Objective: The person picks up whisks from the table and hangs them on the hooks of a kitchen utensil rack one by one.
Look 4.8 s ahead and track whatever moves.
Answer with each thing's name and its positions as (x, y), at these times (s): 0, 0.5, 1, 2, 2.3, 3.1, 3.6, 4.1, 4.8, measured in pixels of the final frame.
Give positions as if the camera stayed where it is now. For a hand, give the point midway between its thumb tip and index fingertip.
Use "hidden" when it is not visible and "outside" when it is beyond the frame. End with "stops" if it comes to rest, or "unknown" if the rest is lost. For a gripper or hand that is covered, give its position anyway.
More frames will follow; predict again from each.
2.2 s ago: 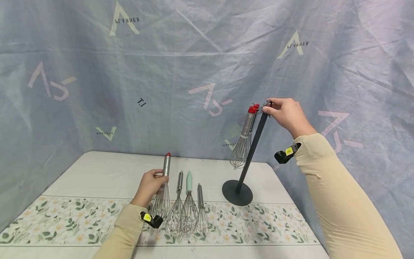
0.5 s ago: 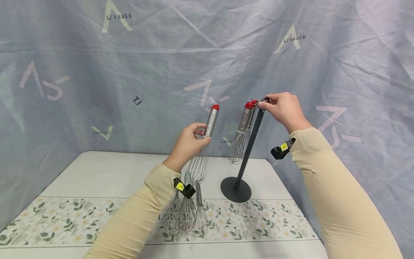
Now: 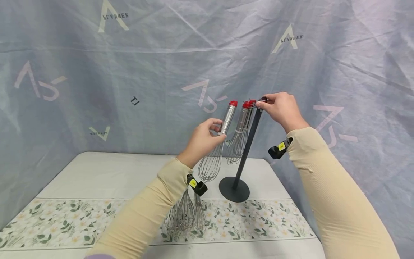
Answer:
steel whisk with red cap: (221, 140) (230, 139) (235, 141) (239, 138) (240, 138) (238, 133) stops
left hand: (225, 129) (235, 130) (239, 132) (239, 141) (238, 147) (215, 161) (190, 168) (177, 171) (176, 174)

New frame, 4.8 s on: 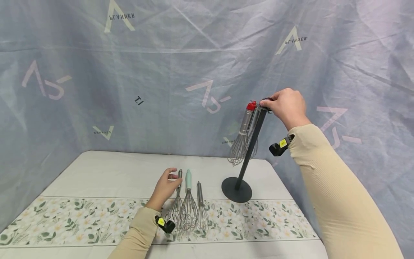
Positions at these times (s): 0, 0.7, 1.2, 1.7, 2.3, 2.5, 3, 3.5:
large steel whisk: (178, 199) (178, 199) (178, 199) (178, 200) (178, 198) (177, 196) (171, 189) (170, 181)
left hand: (180, 174) (180, 175) (180, 178) (182, 187) (179, 187) (177, 183) (171, 175) (171, 169)

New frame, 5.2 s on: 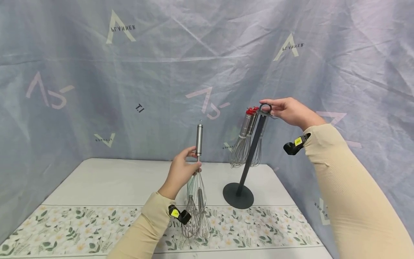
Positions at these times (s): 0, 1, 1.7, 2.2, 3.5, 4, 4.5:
large steel whisk: (198, 165) (219, 159) (232, 153) (236, 155) (243, 150) stops
left hand: (200, 155) (224, 148) (236, 145) (241, 148) (240, 162) (238, 169) (221, 175)

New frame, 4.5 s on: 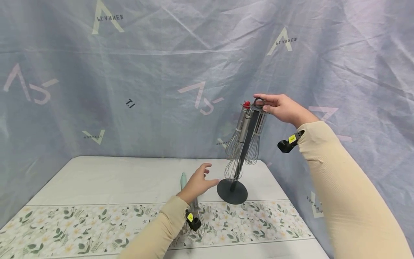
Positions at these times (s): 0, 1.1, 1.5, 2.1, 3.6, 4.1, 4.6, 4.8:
whisk with mint green handle: (184, 189) (184, 189) (184, 202) (187, 202) (183, 185) (190, 175) (203, 168) (210, 165)
left hand: (215, 172) (183, 182) (183, 184) (187, 189) (183, 167) (189, 155) (200, 147) (205, 144)

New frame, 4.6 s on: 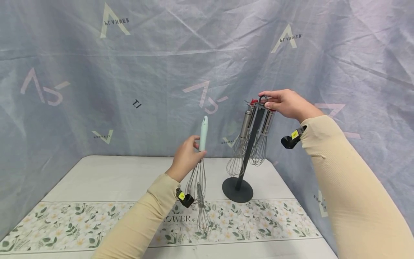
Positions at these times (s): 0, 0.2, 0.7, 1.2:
whisk with mint green handle: (201, 159) (206, 156) (219, 148) (231, 147)
left hand: (204, 145) (209, 142) (225, 136) (238, 135)

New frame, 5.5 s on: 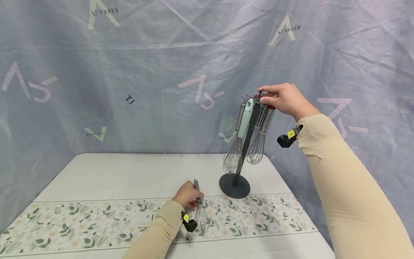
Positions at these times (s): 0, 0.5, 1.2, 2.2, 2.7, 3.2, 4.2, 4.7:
small steel whisk: (199, 204) (199, 203) (196, 186) (209, 155) (220, 144) (235, 139) (246, 136) (250, 136)
left hand: (200, 194) (200, 195) (199, 180) (215, 147) (228, 138) (242, 133) (251, 133) (249, 145)

